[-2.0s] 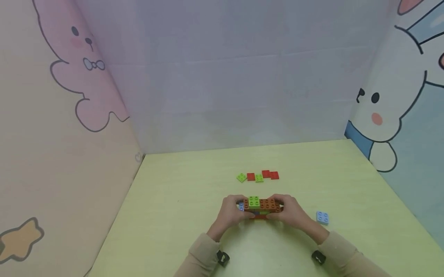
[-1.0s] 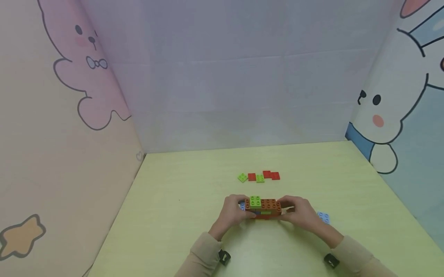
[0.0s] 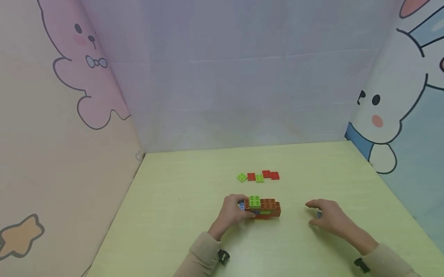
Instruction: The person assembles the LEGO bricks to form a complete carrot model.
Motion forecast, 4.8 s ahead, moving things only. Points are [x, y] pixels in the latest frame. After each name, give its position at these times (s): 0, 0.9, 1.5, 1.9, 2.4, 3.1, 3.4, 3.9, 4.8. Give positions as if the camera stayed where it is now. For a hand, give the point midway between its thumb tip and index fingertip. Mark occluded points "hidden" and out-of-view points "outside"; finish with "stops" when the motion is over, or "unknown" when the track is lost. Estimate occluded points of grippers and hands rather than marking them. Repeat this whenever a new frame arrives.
light blue square brick: [320, 215] [324, 218] [313, 211] [298, 203] [283, 196] [269, 199] [267, 200] stops
right hand: [307, 214] [318, 220] [307, 212] [294, 203] [278, 197] [263, 200] [261, 202] stops

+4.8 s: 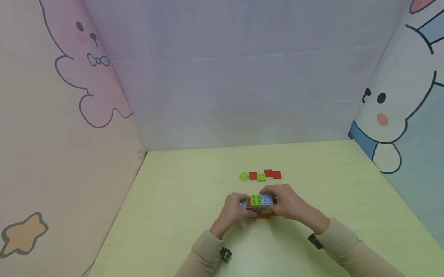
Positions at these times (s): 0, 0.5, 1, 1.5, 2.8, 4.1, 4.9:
right hand: [262, 203] [261, 204] [261, 205] [262, 204] [275, 174] [274, 176] [274, 181]

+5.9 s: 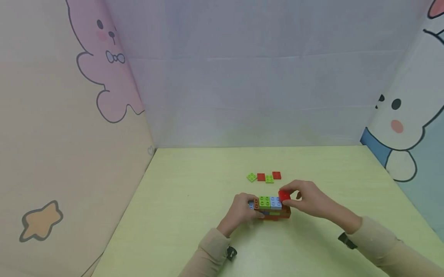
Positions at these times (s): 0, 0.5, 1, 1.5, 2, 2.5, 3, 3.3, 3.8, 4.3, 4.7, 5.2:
left hand: [262, 210] [262, 210] [263, 210] [262, 210] [262, 210] [262, 210] [262, 211] [262, 210] [262, 210] [261, 210] [247, 209] [254, 183]

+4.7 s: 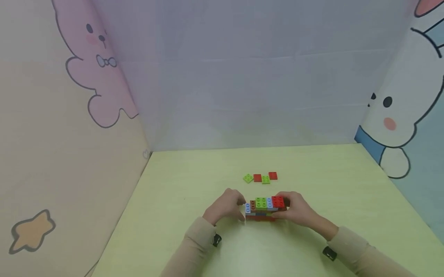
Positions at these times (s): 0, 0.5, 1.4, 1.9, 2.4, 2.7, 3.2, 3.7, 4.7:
red square plate: [257, 178] [257, 178] [259, 177] [255, 176] [251, 179] [251, 184] [248, 189] [248, 193] [257, 200]
left hand: [244, 211] [251, 185] [258, 178] [255, 177] [251, 180] [251, 185] [249, 192] [249, 194] [259, 202]

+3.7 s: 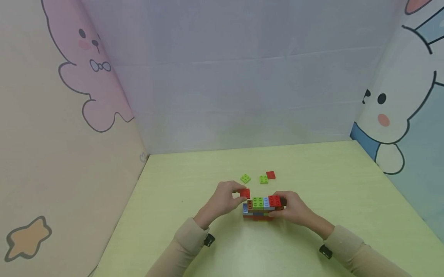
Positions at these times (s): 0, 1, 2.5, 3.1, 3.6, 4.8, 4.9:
red square plate: [245, 193] [253, 201] stops
left hand: [246, 194] [256, 202] [255, 203] [256, 204] [257, 207] stops
right hand: [267, 208] [267, 209] [266, 209] [266, 209] [266, 209] [286, 207] [287, 200]

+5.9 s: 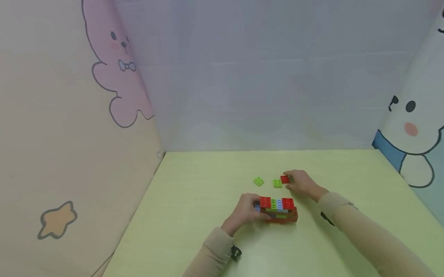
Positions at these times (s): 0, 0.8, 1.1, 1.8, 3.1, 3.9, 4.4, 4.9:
red square plate: [285, 179] [289, 181] [289, 181] [283, 181] [277, 195] stops
right hand: [283, 180] [285, 184] [285, 182] [279, 184] [271, 198] stops

